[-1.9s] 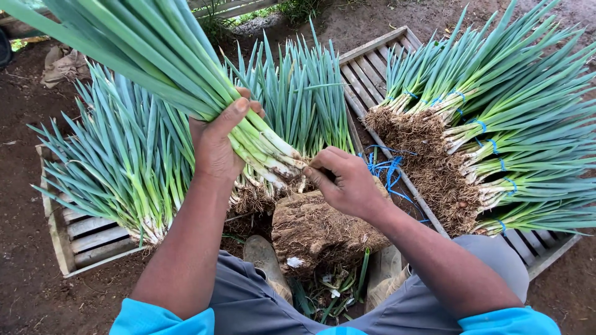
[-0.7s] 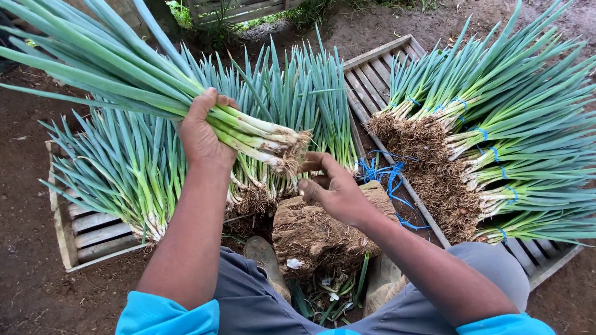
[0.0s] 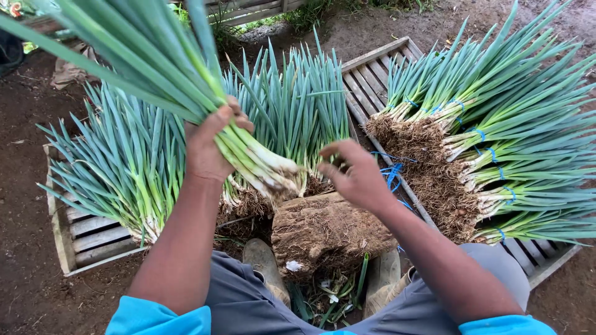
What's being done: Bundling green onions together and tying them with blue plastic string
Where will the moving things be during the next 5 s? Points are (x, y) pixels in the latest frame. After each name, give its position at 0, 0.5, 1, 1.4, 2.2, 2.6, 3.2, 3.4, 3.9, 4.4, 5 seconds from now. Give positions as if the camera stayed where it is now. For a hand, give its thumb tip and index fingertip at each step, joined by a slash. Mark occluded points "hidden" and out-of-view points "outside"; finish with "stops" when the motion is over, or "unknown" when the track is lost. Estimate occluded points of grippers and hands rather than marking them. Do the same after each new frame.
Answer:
large bunch of green onions: (186, 88) (309, 114) (311, 116) (315, 118) (153, 91) (152, 86) (161, 91) (159, 91) (160, 83) (166, 87) (173, 85)
left hand: (232, 111)/(223, 97) (344, 164)/(335, 130) (345, 172)/(328, 126) (346, 180)/(324, 130) (192, 95)/(186, 95) (198, 87)/(178, 86) (205, 93)/(185, 91) (206, 93)/(187, 93) (210, 91)/(191, 91) (214, 92)/(195, 92) (218, 93)/(203, 96)
right hand: (315, 169)/(317, 159) (332, 146)/(339, 113) (326, 149)/(337, 120) (329, 149)/(344, 116) (301, 183)/(303, 178) (288, 185)/(304, 173) (310, 171)/(319, 163) (301, 177)/(312, 168) (293, 179)/(305, 176) (310, 171)/(317, 164) (313, 170)/(316, 170)

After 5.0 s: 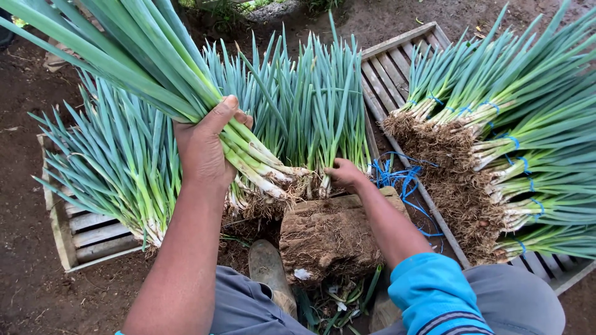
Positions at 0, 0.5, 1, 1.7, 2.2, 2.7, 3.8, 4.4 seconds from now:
large bunch of green onions: (186, 88) (229, 100) (279, 114) (308, 112) (298, 114) (298, 118) (302, 118) (204, 117)
small clump of green onions: (329, 135) (369, 129) (404, 117) hidden hidden hidden hidden hidden
single green onion: hidden hidden hidden hidden hidden hidden (327, 140) (357, 131)
left hand: (237, 98)/(220, 100) (290, 127)/(274, 124) (323, 143)/(314, 140) (346, 157)/(328, 131) (347, 155)/(320, 131) (349, 154)/(324, 136) (346, 164)/(324, 130) (259, 131)/(237, 124)
right hand: (326, 169)/(329, 168) (379, 161)/(377, 155) (394, 193)/(378, 175) (347, 199)/(343, 167) (341, 194)/(345, 167) (334, 200)/(340, 184) (357, 181)/(346, 175) (422, 158)/(409, 151)

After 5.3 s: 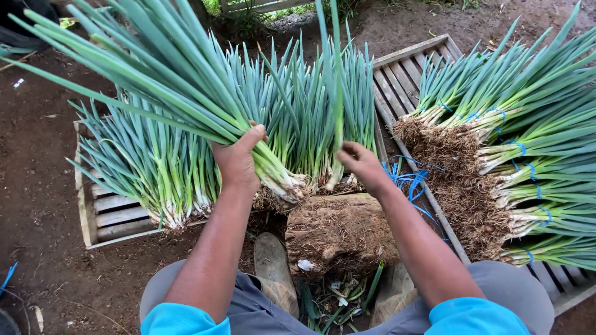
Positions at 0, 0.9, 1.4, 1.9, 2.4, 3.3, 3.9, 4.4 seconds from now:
large bunch of green onions: (210, 110) (313, 100) (328, 104) (289, 85) (286, 86) (253, 78) (214, 83) (237, 79)
left hand: (266, 127)/(241, 120) (356, 153)/(341, 135) (373, 150)/(353, 138) (344, 126)/(329, 107) (339, 122)/(326, 104) (293, 103)/(286, 80) (249, 88)/(249, 81) (272, 98)/(274, 87)
right hand: (340, 151)/(341, 142) (327, 197)/(333, 166) (339, 197)/(360, 157) (340, 210)/(355, 141) (358, 175)/(367, 134) (372, 168)/(365, 159) (414, 174)/(410, 168) (359, 185)/(357, 184)

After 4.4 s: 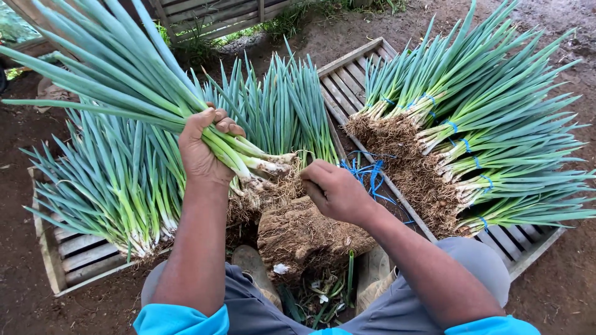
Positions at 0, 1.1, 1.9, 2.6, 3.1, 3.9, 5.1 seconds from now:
large bunch of green onions: (172, 102) (239, 89) (190, 94) (188, 88) (280, 124) (297, 161) (310, 182)
blue plastic string: hidden hidden (372, 173) (341, 139) (323, 149) hidden hidden
left hand: (210, 115)/(210, 105) (278, 102)/(271, 85) (221, 100)/(207, 85) (238, 108)/(224, 93) (318, 164)/(308, 151) (309, 194)/(294, 192) (320, 195)/(305, 211)
right hand: (305, 182)/(303, 181) (370, 173)/(363, 175) (372, 179)/(373, 176) (341, 125)/(338, 122) (331, 155)/(329, 150) (323, 203)/(322, 196) (319, 220)/(320, 220)

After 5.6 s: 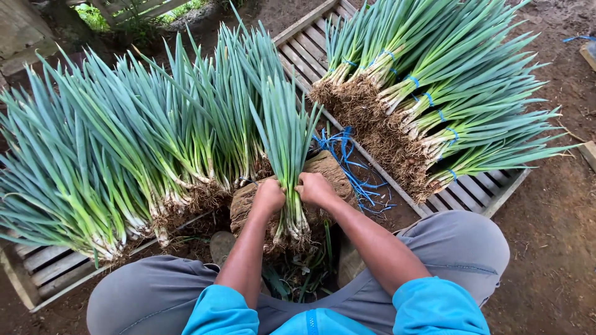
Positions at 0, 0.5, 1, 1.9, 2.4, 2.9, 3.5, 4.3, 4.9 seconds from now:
large bunch of green onions: (287, 163) (286, 160) (286, 159) (284, 157) (285, 158) (285, 158) (286, 160) (292, 160) (300, 160)
blue plastic string: hidden hidden hidden hidden hidden (280, 187) (286, 186) (296, 187) (303, 187)
left hand: (286, 192)/(284, 194) (285, 190)/(287, 187) (290, 190)/(290, 189) (281, 183)/(285, 188) (284, 184)/(288, 189) (284, 192)/(286, 187) (283, 190)/(280, 193) (289, 190)/(288, 192) (298, 189)/(295, 191)
right hand: (294, 192)/(298, 191) (294, 189)/(298, 187) (286, 187)/(287, 185) (288, 195)/(286, 187) (287, 189)/(288, 189) (293, 177)/(292, 178) (300, 177)/(301, 177) (317, 173)/(317, 174) (330, 174)/(328, 175)

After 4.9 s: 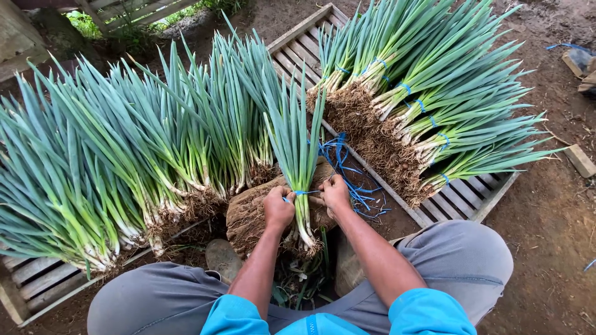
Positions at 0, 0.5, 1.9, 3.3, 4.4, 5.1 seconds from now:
large bunch of green onions: (297, 166) (299, 159) (306, 158) (286, 169) (279, 166) (282, 165)
blue plastic string: (301, 193) (300, 188) (299, 194) (288, 196) (285, 193) hidden
left hand: (295, 195)/(292, 197) (291, 190)/(290, 194) (297, 195)/(293, 196) (289, 202)/(275, 188) (281, 193)/(279, 193) (290, 193)/(291, 190)
right hand: (328, 180)/(325, 180) (323, 178)/(321, 179) (297, 180)/(297, 174) (294, 197)/(294, 193) (290, 194)/(289, 191) (292, 195)/(286, 185)

